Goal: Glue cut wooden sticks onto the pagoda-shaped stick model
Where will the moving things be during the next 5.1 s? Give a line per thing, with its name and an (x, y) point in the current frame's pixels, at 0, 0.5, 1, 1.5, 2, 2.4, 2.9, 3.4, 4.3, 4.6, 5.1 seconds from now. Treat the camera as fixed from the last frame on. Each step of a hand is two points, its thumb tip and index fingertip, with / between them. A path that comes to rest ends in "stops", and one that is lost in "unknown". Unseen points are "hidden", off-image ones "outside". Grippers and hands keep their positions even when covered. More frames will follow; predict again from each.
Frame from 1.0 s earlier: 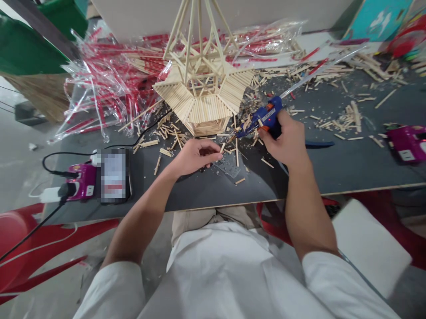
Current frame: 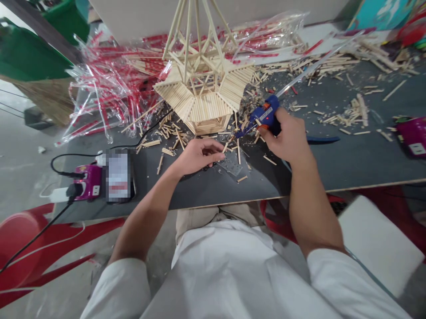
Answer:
blue hot glue gun: (263, 114) (271, 113) (263, 118) (262, 118) (263, 117) (265, 117) (267, 116) (278, 110) (288, 109) (293, 108) (293, 108)
short cut wooden stick: (225, 148) (220, 145) (215, 139) (214, 139) (213, 139) (212, 139) (213, 140) (218, 146) (217, 122) (222, 111) (217, 106)
left hand: (226, 157)/(223, 154) (226, 152)/(221, 152) (219, 141)/(214, 143) (219, 140)/(212, 143) (219, 139)/(211, 144) (219, 140)/(210, 143) (219, 140)/(209, 144) (225, 149)/(215, 148) (228, 134)/(218, 120) (230, 113)/(219, 89) (217, 113)/(217, 89)
right hand: (260, 130)/(264, 119) (254, 133)/(267, 117) (255, 135)/(258, 124) (254, 133)/(258, 119) (253, 133)/(259, 121) (256, 133)/(261, 116) (257, 134)/(261, 115) (263, 129)/(274, 114) (264, 123)/(263, 109) (237, 123)/(223, 125) (222, 119)/(211, 120)

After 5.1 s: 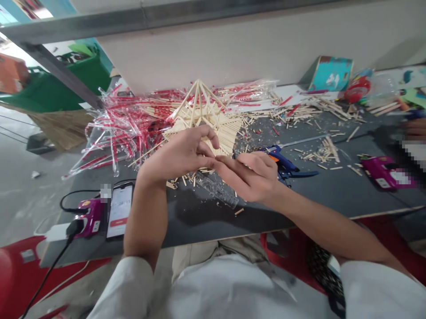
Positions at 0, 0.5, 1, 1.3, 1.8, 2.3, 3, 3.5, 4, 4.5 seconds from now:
short cut wooden stick: (216, 159) (207, 139) (197, 127) (197, 129) (197, 129) (194, 129) (202, 128) (206, 127) stops
left hand: (216, 165)/(215, 149) (174, 130)/(168, 125) (174, 125)/(173, 125) (179, 125)/(178, 126) (179, 125)/(177, 125) (185, 130)/(182, 128) (196, 132)/(201, 130) (193, 132)/(198, 131) (196, 131)/(199, 129) (199, 130)/(201, 130)
right hand: (219, 168)/(211, 170) (219, 138)/(208, 143) (203, 119)/(203, 127) (204, 118)/(203, 131) (204, 117)/(203, 130) (198, 123)/(200, 130) (208, 118)/(200, 121) (209, 125)/(199, 121) (211, 129)/(210, 119) (211, 130)/(214, 117)

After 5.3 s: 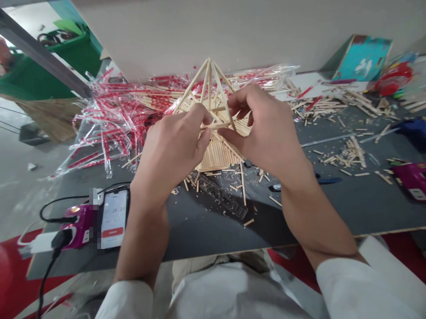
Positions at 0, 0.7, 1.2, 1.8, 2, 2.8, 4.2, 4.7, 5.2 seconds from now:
short cut wooden stick: (218, 126) (210, 128) (206, 128) (206, 128) (208, 129) (219, 127) (224, 126) stops
left hand: (205, 130)/(208, 127) (197, 137)/(191, 122) (195, 135)/(198, 121) (198, 134)/(198, 124) (197, 136)/(200, 123) (212, 132)/(212, 126) (215, 129)/(213, 128) (214, 128)/(209, 127) (213, 126)/(210, 127)
right hand: (218, 127)/(226, 115) (216, 124)/(213, 125) (207, 128)/(203, 132) (206, 132)/(203, 132) (205, 134)/(200, 129) (224, 123)/(234, 114) (244, 130)/(240, 136) (234, 135)/(236, 127) (231, 121)/(227, 127)

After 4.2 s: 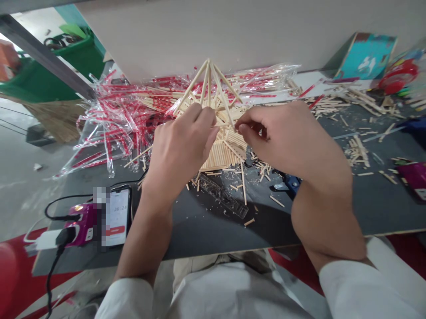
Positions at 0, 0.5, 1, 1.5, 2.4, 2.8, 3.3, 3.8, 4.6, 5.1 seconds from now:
short cut wooden stick: (224, 125) (224, 126) (222, 124) (222, 125) (222, 125) (224, 124) (213, 127) (211, 127) (211, 126) (211, 132)
left hand: (215, 129)/(213, 128) (213, 128)/(209, 127) (212, 126)/(210, 126) (213, 129)/(210, 127) (212, 129)/(211, 127) (215, 128)/(210, 127) (170, 110)/(174, 113) (197, 136)/(196, 123) (197, 136)/(198, 118) (191, 155)/(195, 121)
right hand: (244, 129)/(240, 135) (233, 134)/(235, 126) (231, 120)/(227, 126) (238, 108)/(232, 111) (236, 122)/(223, 114) (241, 129)/(227, 116) (233, 129)/(236, 115) (210, 126)/(204, 123) (209, 128)/(204, 124) (263, 153)/(274, 153)

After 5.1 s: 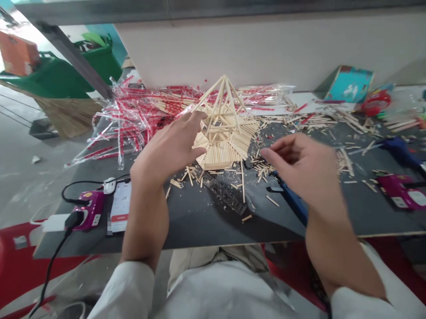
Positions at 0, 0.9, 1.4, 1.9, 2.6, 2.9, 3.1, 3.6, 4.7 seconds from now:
long wooden stick: (242, 177) (262, 163) (214, 140) (211, 140) (212, 140) (248, 79) (256, 64) (225, 194) (228, 202)
left hand: (202, 150)/(207, 122) (198, 131)/(202, 121) (207, 111)/(208, 114) (213, 118)/(211, 114) (211, 121)/(210, 117) (205, 117)/(205, 118) (209, 129)/(207, 133) (175, 128)/(176, 139) (188, 181)/(186, 186)
right hand: (261, 151)/(270, 153) (254, 176)/(257, 182) (210, 151)/(214, 158) (206, 151)/(209, 157) (207, 153)/(212, 159) (223, 122)/(229, 131) (223, 114)/(232, 124) (237, 202)/(236, 205) (229, 183)/(226, 183)

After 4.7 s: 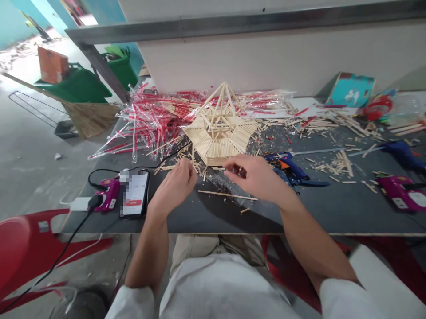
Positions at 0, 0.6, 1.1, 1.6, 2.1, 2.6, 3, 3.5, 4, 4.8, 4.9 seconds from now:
left hand: (194, 171)/(191, 175) (210, 146)/(210, 148) (208, 140)/(207, 140) (207, 140)/(206, 140) (207, 140)/(205, 140) (207, 139)/(205, 140) (206, 140)/(205, 140) (236, 139)/(231, 141) (241, 138)/(235, 140) (240, 137)/(238, 138) (240, 137)/(238, 138)
right hand: (228, 172)/(226, 172) (212, 114)/(223, 111) (220, 106)/(220, 110) (223, 105)/(221, 118) (220, 110)/(219, 111) (220, 109)/(220, 110) (219, 110)/(220, 111) (237, 99)/(238, 101) (246, 125)/(246, 129) (239, 124)/(238, 127) (238, 123)/(238, 127)

